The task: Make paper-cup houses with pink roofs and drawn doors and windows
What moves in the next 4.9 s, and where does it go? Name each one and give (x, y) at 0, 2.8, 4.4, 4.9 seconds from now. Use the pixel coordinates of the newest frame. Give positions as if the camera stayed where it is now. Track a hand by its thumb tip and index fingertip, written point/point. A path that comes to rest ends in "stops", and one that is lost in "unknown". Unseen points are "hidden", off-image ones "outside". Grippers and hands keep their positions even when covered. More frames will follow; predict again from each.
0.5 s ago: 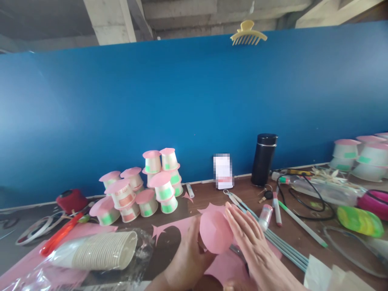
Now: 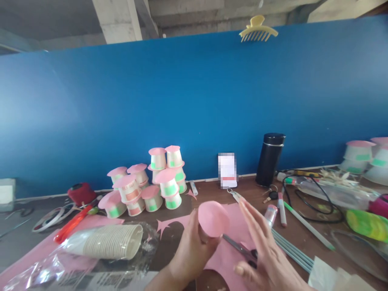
paper cup house with pink roof: (212, 221) (101, 192) hidden (105, 191)
left hand: (217, 233)/(208, 209) (113, 196)/(111, 193) unknown
right hand: (235, 263)/(243, 207) (232, 242)/(227, 227) (231, 241)/(224, 230) (233, 238)/(227, 227)

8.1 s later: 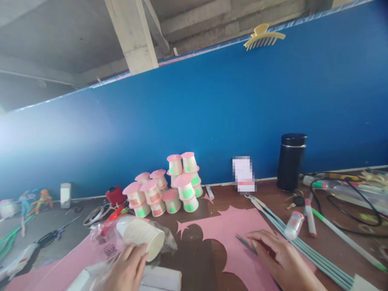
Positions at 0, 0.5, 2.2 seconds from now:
plain white paper cup: (154, 244) (154, 242) (230, 242)
left hand: (143, 254)/(149, 248) (145, 241)/(149, 242) (224, 239)/(218, 239)
right hand: (251, 240)/(244, 239) (251, 241)/(244, 239) (262, 229)/(251, 223)

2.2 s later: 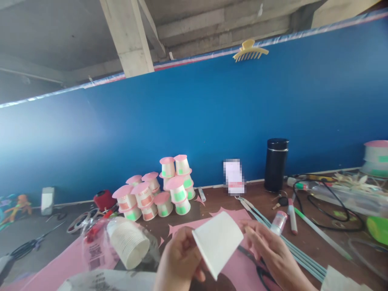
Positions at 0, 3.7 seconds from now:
plain white paper cup: (218, 242) (232, 236)
left hand: (213, 239)/(207, 239) (224, 231)/(223, 236)
right hand: (248, 228)/(239, 223) (289, 213)/(294, 214)

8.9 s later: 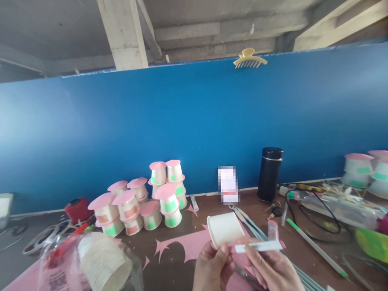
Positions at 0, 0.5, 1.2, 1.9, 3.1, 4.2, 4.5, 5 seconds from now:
plain white paper cup: (225, 230) (226, 232) (226, 235) (207, 222) (248, 253) (231, 252) (222, 246) (226, 245)
white marker with pink end: hidden (258, 241) (256, 242) (281, 234) (267, 237) (265, 244) (280, 268) (267, 276)
left hand: (228, 242)/(223, 245) (224, 238)/(223, 246) (236, 249)/(225, 253) (213, 234)/(212, 233) (242, 258)/(250, 264) (227, 247)/(232, 239) (222, 245)/(219, 239) (221, 246)/(224, 237)

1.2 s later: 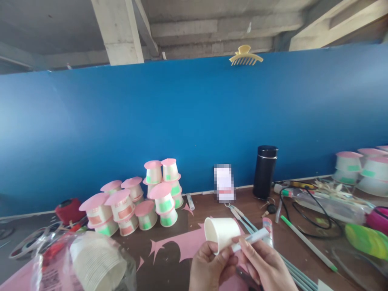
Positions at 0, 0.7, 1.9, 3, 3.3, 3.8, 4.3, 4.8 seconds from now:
plain white paper cup: (221, 234) (203, 221) (243, 251) (226, 250) (217, 244) (221, 243) stops
white marker with pink end: (250, 239) (274, 231) (260, 235) (259, 241) (272, 265) (260, 273) (266, 271) (263, 272)
left hand: (230, 247)/(220, 251) (208, 232)/(207, 231) (236, 256)/(244, 261) (221, 245)/(227, 237) (217, 243)/(214, 237) (216, 244)/(219, 235) (219, 248)/(221, 238) (223, 250)/(224, 240)
right hand: (240, 238)/(243, 261) (256, 225)/(250, 221) (247, 234)/(247, 224) (248, 237)/(245, 223) (263, 257)/(250, 231) (244, 266)/(238, 254) (245, 261)/(240, 256) (243, 264)/(239, 258)

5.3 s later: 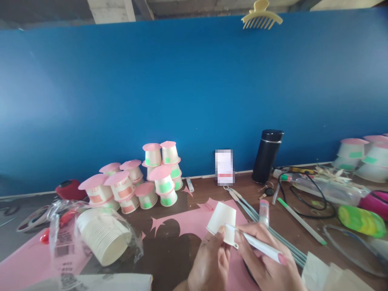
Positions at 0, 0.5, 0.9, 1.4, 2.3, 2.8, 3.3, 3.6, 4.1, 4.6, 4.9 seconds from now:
left hand: (223, 226)/(224, 227) (226, 225)/(229, 223) (222, 223)/(233, 223) (218, 227)/(235, 229) (226, 243)/(222, 230) (227, 241)/(226, 229) (219, 230)/(230, 230) (218, 226)/(233, 228) (224, 235)/(230, 231) (219, 230)/(231, 229) (223, 237)/(228, 230)
right hand: (241, 238)/(237, 234) (239, 237)/(236, 233) (241, 236)/(238, 234) (241, 236)/(238, 235) (240, 240)/(235, 239) (244, 234)/(241, 235) (242, 234)/(240, 237) (241, 235)/(239, 236) (239, 238)/(238, 241) (238, 240)/(237, 242) (238, 241)/(236, 244)

